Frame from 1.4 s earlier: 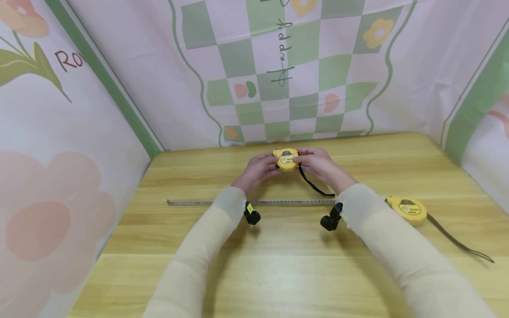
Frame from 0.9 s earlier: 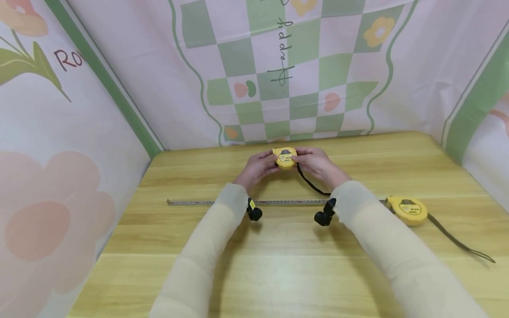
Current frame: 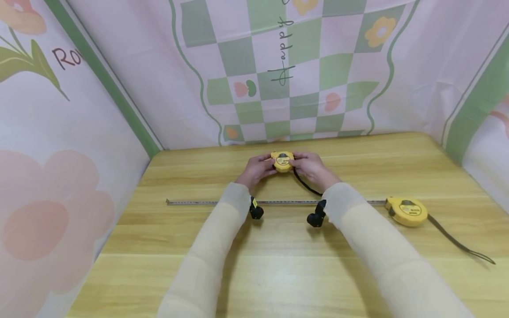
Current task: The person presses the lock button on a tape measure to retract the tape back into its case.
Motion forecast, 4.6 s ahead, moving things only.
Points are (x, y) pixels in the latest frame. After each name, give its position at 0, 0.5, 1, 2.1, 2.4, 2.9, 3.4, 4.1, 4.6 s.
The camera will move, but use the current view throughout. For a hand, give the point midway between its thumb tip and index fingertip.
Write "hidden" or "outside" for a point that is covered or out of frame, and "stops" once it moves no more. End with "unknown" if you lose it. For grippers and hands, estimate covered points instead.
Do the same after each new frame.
left hand: (284, 158) (283, 160) (284, 160) (284, 159) (284, 160) (284, 161) (279, 158) (263, 160) (233, 173)
right hand: (301, 158) (300, 160) (301, 160) (301, 159) (301, 159) (301, 159) (305, 159) (325, 158) (347, 162)

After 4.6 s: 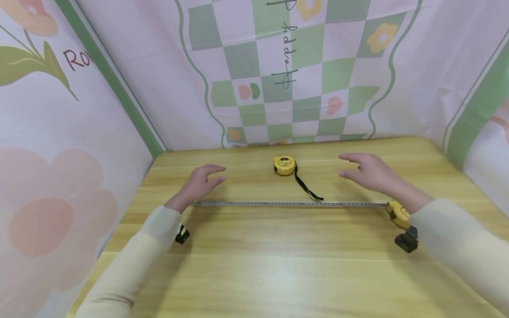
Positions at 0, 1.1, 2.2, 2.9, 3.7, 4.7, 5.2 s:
large yellow tape measure: (401, 215) (401, 215) (404, 213) (404, 213) (402, 213) (408, 191) (408, 173)
left hand: (236, 174) (183, 195) (178, 202) (182, 203) (181, 204) (175, 188) (172, 179)
right hand: (349, 164) (405, 186) (403, 211) (403, 213) (405, 212) (414, 191) (410, 171)

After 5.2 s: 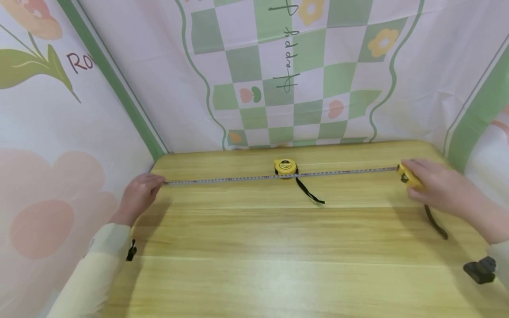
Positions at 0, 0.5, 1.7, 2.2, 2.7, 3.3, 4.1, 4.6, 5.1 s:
large yellow tape measure: (410, 177) (411, 163) (413, 160) (413, 159) (414, 160) (417, 164) stops
left hand: (174, 182) (171, 173) (170, 171) (170, 170) (170, 169) (171, 168) (172, 166) (173, 164) (175, 164)
right hand: (411, 174) (417, 162) (414, 168) (420, 170) (413, 157) (421, 162) stops

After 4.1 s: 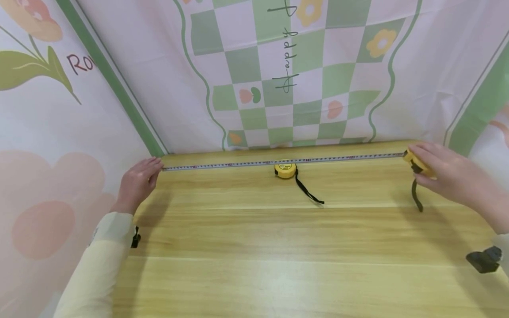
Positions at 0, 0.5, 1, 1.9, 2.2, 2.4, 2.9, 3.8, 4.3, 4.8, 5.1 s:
large yellow tape measure: (418, 163) (419, 162) (419, 163) (414, 162) (412, 161) (412, 161) (410, 163) (409, 163) (409, 163) (406, 165) (405, 165)
left hand: (172, 167) (173, 165) (175, 164) (177, 165) (181, 164) (183, 164) (187, 163) (192, 161) (193, 161) (197, 161) (197, 161)
right hand: (422, 161) (423, 161) (423, 162) (420, 162) (419, 162) (418, 162) (416, 162) (414, 162) (414, 163) (411, 163) (410, 163)

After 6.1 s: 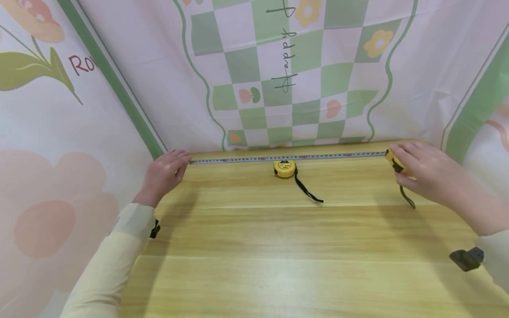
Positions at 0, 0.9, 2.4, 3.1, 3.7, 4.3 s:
large yellow tape measure: (397, 162) (393, 162) (386, 163) (380, 165) (378, 164) (375, 165)
left hand: (200, 160) (208, 159) (221, 158) (227, 158) (230, 158) (234, 159)
right hand: (402, 160) (398, 160) (391, 162) (386, 163) (383, 162) (380, 163)

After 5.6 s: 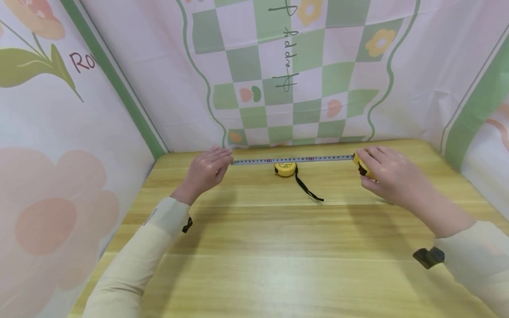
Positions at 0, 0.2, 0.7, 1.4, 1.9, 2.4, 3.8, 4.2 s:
large yellow tape measure: (363, 165) (362, 165) (359, 165) (355, 167) (352, 168) (348, 169) (340, 171) (338, 171)
left hand: (243, 160) (243, 160) (245, 160) (249, 160) (251, 161) (254, 161) (264, 162) (266, 161)
right hand: (369, 163) (367, 162) (365, 164) (361, 165) (359, 167) (355, 167) (349, 169) (346, 169)

